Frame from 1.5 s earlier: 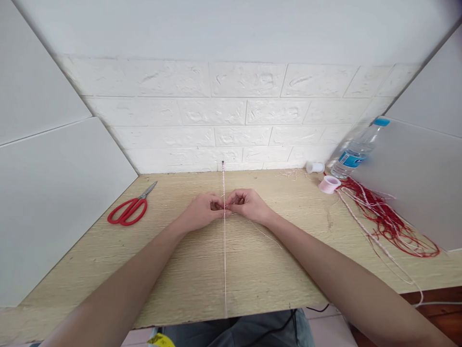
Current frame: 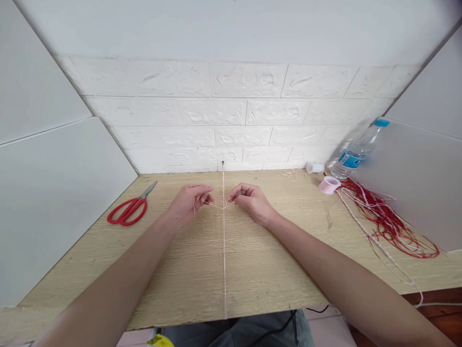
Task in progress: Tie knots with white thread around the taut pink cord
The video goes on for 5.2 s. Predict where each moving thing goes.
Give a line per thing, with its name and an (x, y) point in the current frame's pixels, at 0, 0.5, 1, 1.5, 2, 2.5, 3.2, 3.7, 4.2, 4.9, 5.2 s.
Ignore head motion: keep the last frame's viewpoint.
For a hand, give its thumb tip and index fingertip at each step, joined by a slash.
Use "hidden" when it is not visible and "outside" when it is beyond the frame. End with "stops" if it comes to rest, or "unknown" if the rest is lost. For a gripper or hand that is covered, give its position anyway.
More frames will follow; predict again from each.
thin white thread: (222, 207) (223, 205) (224, 201) stops
left hand: (213, 188)/(199, 200) (217, 191)/(209, 202) (220, 200)/(217, 205) (220, 204)/(213, 212) (215, 202)/(209, 209) (213, 202)/(208, 208) (213, 199)/(206, 206) (217, 194)/(217, 192) (223, 200)/(224, 201) stops
right hand: (237, 202)/(233, 198) (235, 202)/(231, 199) (231, 205)/(229, 203) (232, 203)/(236, 208) (235, 199)/(241, 205) (236, 199)/(240, 206) (236, 201)/(241, 207) (230, 204)/(228, 200) stops

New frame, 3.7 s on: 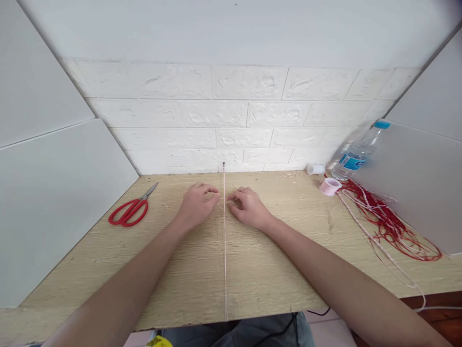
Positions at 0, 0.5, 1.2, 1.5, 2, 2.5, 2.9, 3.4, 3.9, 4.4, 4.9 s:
left hand: (218, 195)/(218, 193) (224, 201)/(225, 202) (223, 199)/(225, 200) (223, 200)/(225, 200) (223, 201)/(226, 200) (225, 200)/(227, 204) (225, 199)/(227, 203) (225, 196)/(228, 201) (226, 198)/(226, 204) stops
right hand: (231, 205)/(229, 202) (229, 204)/(226, 202) (229, 205)/(226, 202) (230, 204)/(226, 200) (232, 203)/(226, 201) (231, 200)/(226, 199) (227, 191)/(228, 199) stops

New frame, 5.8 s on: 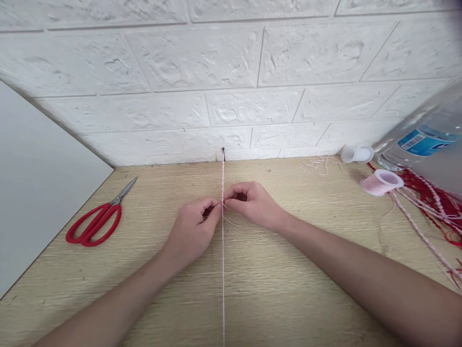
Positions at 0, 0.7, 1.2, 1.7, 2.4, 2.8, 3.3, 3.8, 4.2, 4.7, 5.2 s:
left hand: (223, 207)/(221, 219) (222, 208)/(221, 206) (222, 209)/(223, 210) (220, 208)/(218, 207) (219, 209)/(220, 210) (219, 210)/(220, 210) (221, 209)/(220, 210) (221, 210)/(218, 211) (220, 209)/(217, 209) (218, 209)/(219, 209) (218, 208)/(216, 208)

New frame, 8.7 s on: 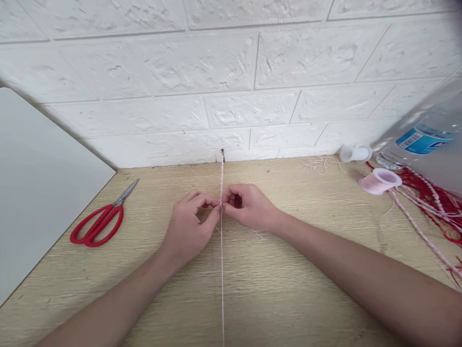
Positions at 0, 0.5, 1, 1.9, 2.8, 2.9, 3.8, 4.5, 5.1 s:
left hand: (220, 208)/(219, 211) (218, 208)/(219, 205) (217, 206)/(218, 209) (217, 206)/(219, 207) (218, 208)/(219, 205) (218, 208)/(220, 207) (213, 205)/(213, 203) unknown
right hand: (227, 209)/(225, 209) (226, 209)/(225, 209) (226, 208)/(225, 209) (228, 205)/(220, 204) (228, 206)/(220, 204) (229, 206)/(221, 204) (228, 206)/(220, 204) (229, 206)/(219, 202) (229, 214)/(219, 200)

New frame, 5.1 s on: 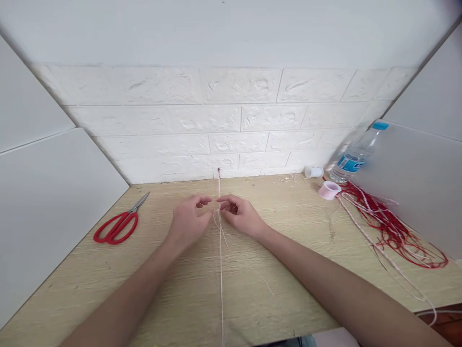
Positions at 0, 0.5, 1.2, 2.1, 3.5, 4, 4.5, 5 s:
thin white thread: (218, 213) (221, 219) (220, 223) (221, 224) (219, 224) (220, 222) (219, 216) (220, 210)
left hand: (212, 209)/(211, 202) (217, 221)/(218, 225) (216, 208)/(217, 217) (219, 211)/(218, 221) (217, 215)/(218, 222) (215, 214)/(215, 219) (210, 214)/(208, 219) (207, 213)/(203, 222)
right hand: (225, 214)/(218, 204) (225, 214)/(220, 212) (224, 206)/(226, 215) (224, 211)/(223, 214) (225, 213)/(225, 215) (227, 213)/(227, 215) (238, 206)/(236, 210) (252, 184)/(256, 193)

